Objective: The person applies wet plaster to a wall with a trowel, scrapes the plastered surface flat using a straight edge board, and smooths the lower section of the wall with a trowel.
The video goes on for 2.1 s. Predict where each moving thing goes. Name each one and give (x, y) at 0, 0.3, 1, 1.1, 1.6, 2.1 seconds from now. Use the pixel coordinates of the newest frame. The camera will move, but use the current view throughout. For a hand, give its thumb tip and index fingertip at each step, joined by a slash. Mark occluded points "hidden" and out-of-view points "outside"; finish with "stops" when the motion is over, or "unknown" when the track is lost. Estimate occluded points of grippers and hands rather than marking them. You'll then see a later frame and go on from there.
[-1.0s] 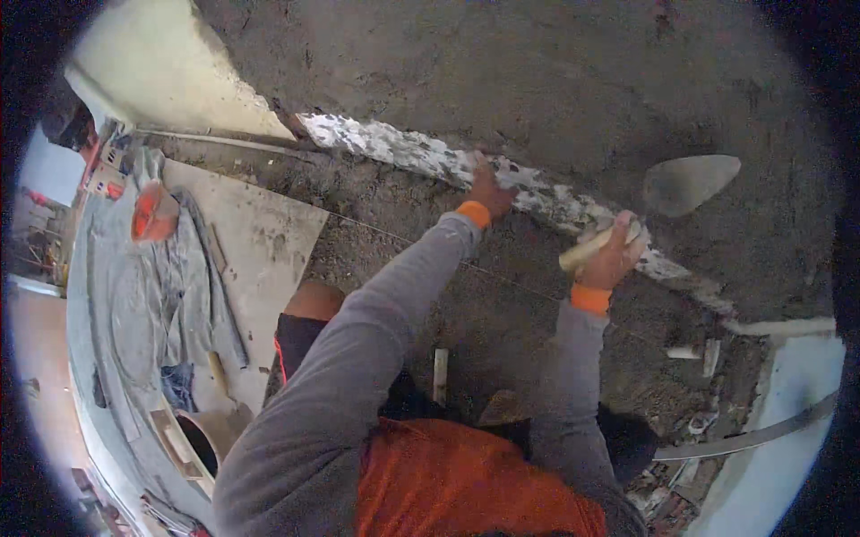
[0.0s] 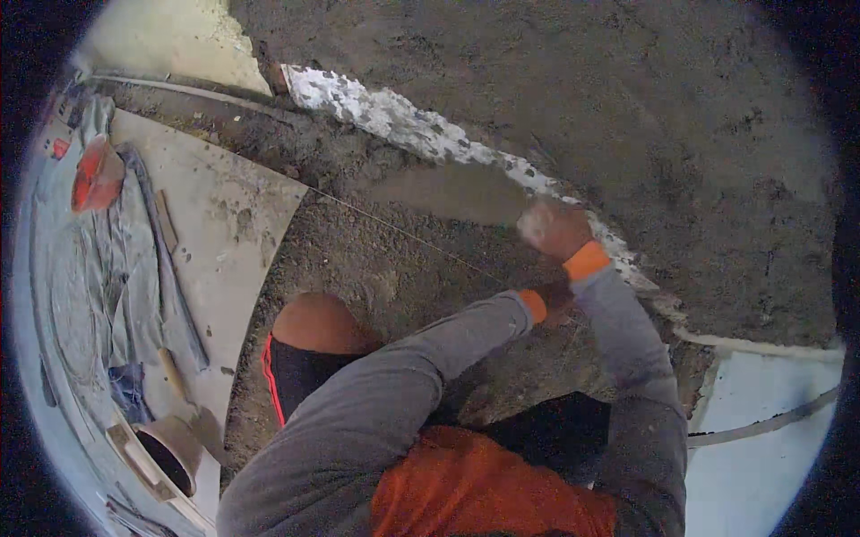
pointed steel trowel with wooden handle: (477, 197) (462, 177) (474, 155) (514, 149) (508, 170) (496, 215)
left hand: (565, 316)/(582, 285) (571, 325)/(591, 293) (573, 329)/(592, 295) (573, 330)/(593, 296) (573, 333)/(593, 303) (575, 342)/(591, 313)
right hand: (527, 212)/(537, 193) (521, 217)/(532, 190) (533, 208)/(546, 180) (541, 209)/(556, 182) (552, 224)/(562, 208) (558, 223)/(566, 208)

